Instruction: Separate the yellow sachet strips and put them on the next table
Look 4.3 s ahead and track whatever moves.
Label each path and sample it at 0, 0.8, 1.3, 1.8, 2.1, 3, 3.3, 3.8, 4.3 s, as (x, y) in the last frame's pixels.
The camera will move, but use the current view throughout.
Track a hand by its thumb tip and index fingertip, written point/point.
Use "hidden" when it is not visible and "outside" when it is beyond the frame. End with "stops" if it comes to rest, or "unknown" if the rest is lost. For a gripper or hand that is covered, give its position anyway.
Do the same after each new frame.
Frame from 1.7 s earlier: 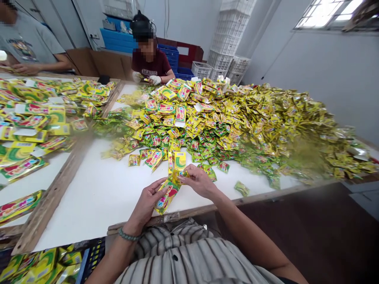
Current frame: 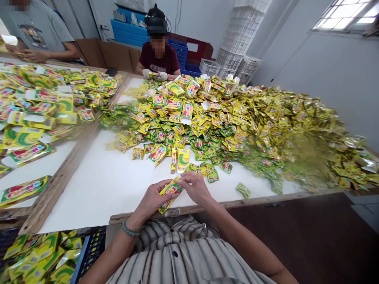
yellow-green printed carton: (174, 161) (174, 161) (174, 161) (174, 161) (173, 157) (180, 184) (178, 189) (177, 193) (176, 194)
yellow and green sachet bunch: (191, 170) (204, 169) (203, 175) (188, 181) (190, 178) (191, 170) (188, 172) (186, 178) hidden
right hand: (173, 181)/(175, 189) (202, 171)/(207, 163) (203, 175)/(201, 178) (190, 174)/(189, 176) (191, 177)/(192, 179) (190, 167)/(189, 167) (185, 171)/(187, 169) (185, 176)/(188, 177) (183, 183)/(188, 184)

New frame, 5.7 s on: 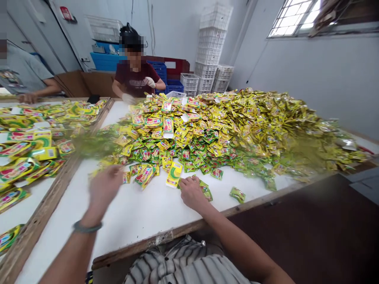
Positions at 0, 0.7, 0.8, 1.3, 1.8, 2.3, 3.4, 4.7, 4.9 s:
yellow-green printed carton: (174, 174) (174, 174) (174, 174) (174, 174) (174, 174) (174, 174) (178, 173) (164, 212) (163, 215)
green and yellow sachet bunch: (185, 185) (187, 183) (185, 184) (170, 197) (176, 197) (176, 197) (185, 194) (172, 192) (173, 196)
left hand: (132, 167)/(130, 169) (164, 173)/(157, 169) (165, 183)/(160, 178) (176, 199)/(173, 193) (179, 198)/(175, 194) (178, 194)/(174, 195) (174, 177)/(183, 175) (175, 208)/(173, 201) (174, 209)/(173, 201)
right hand: (185, 190)/(180, 188) (186, 183)/(184, 181) (184, 182)/(181, 182) (173, 190)/(174, 191) (181, 194)/(184, 199) (183, 192)/(183, 197) (187, 195)/(184, 194) (173, 192)/(175, 189) (174, 196)/(177, 198)

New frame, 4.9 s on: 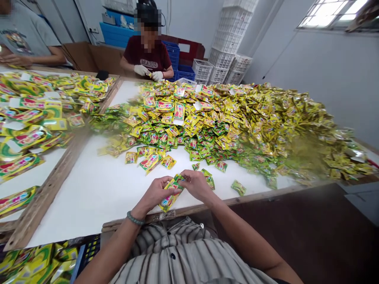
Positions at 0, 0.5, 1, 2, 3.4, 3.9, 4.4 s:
yellow-green printed carton: (170, 195) (165, 198) (56, 147) stops
yellow-green printed carton: (149, 162) (149, 162) (149, 162) (149, 162) (149, 162) (152, 159) (151, 173)
small green sachet bunch: hidden (204, 175) (205, 169) (174, 178) (174, 181) (168, 161) (174, 159)
left hand: (180, 191)/(179, 185) (176, 192)/(177, 186) (111, 148)/(102, 144) (174, 176)/(173, 176) (177, 181)/(172, 185) (156, 166)/(146, 152) (142, 172)/(134, 175)
right hand: (180, 181)/(182, 183) (163, 187)/(163, 177) (204, 163)/(202, 165) (175, 177)/(180, 184) (172, 179)/(174, 180) (168, 163)/(170, 161) (172, 158)/(172, 158)

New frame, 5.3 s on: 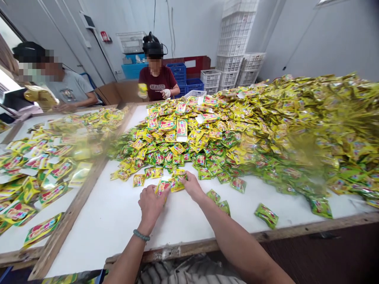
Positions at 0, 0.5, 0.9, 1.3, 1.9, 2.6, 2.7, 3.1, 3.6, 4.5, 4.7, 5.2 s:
yellow-green printed carton: (162, 189) (169, 194) (171, 198) (168, 197) (163, 200) (163, 200) (163, 200) (160, 202) hidden hidden hidden hidden
small green sachet bunch: (180, 180) (184, 171) (182, 181) (177, 183) (173, 184) hidden hidden hidden hidden hidden hidden hidden
yellow and green sachet bunch: hidden hidden hidden hidden hidden hidden hidden (177, 174) (175, 179) (175, 182) (167, 187) (169, 187)
left hand: (166, 187)/(156, 187) (173, 195)/(167, 189) (173, 195)/(171, 191) (171, 192)/(169, 187) (167, 193)/(166, 188) (165, 195)/(166, 189) (166, 196)/(166, 189) (166, 192)/(166, 188) unknown
right hand: (177, 176)/(177, 177) (183, 172)/(182, 172) (177, 184)/(178, 184) (177, 181)/(177, 179) (173, 186)/(176, 187) (175, 189)/(179, 185) (174, 190)/(179, 186) (166, 192)/(166, 195) (177, 183)/(172, 177) (172, 182)/(174, 180) (168, 186)/(175, 181) (169, 187)/(174, 174)

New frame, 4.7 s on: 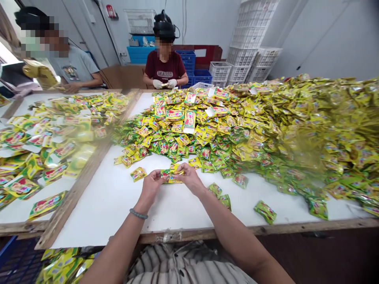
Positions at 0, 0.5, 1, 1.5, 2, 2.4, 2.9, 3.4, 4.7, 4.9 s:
yellow and green sachet bunch: (172, 176) (175, 176) (182, 172) (183, 168) (181, 171) (183, 179) (183, 171) (189, 169) (176, 170) (177, 170)
yellow-green printed carton: (175, 114) (175, 114) (175, 114) (181, 124) (165, 159) (166, 170) (166, 173) (170, 180) stops
left hand: (170, 176)/(165, 172) (174, 176)/(169, 175) (177, 141)/(173, 132) (183, 131)/(180, 122) (167, 158)/(170, 156) (168, 170)/(165, 158) (166, 174)/(163, 172) (170, 176)/(169, 174) (173, 178)/(172, 171) (173, 178)/(172, 172)
right hand: (173, 175)/(179, 171) (173, 176)/(179, 164) (181, 167)/(182, 170) (182, 169)/(182, 168) (178, 172)/(178, 170) (183, 179)/(179, 176) (187, 173)/(181, 171) (185, 169)/(185, 167) (179, 171)/(179, 171) (177, 172)/(176, 175)

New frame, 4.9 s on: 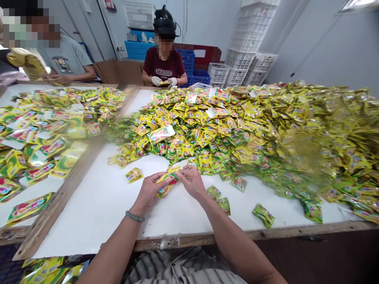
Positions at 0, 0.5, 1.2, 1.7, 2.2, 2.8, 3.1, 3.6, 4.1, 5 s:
yellow-green printed carton: (166, 182) (165, 186) (47, 181) stops
yellow-green printed carton: (192, 163) (192, 163) (192, 163) (192, 163) (192, 163) (192, 163) (179, 197) (165, 174) (173, 179) (170, 191)
green and yellow sachet bunch: hidden hidden (194, 164) (194, 164) (181, 173) (178, 175) (192, 168) (189, 166) (190, 169) (179, 171)
left hand: (172, 180)/(170, 173) (170, 179)/(170, 175) (167, 165)/(159, 166) (172, 171)/(165, 172) (174, 171)/(172, 174) (179, 177)/(174, 172) (183, 203)/(180, 177) (157, 165)/(159, 168) (172, 178)/(169, 174) (175, 183)/(174, 180)
right hand: (175, 174)/(175, 176) (169, 179)/(169, 182) (192, 165)/(193, 162) (205, 174)/(199, 168) (187, 169)/(186, 165) (177, 173)/(180, 175) (188, 164)/(192, 167) (188, 165)/(189, 166) (187, 167)/(192, 173) (177, 172)/(181, 172)

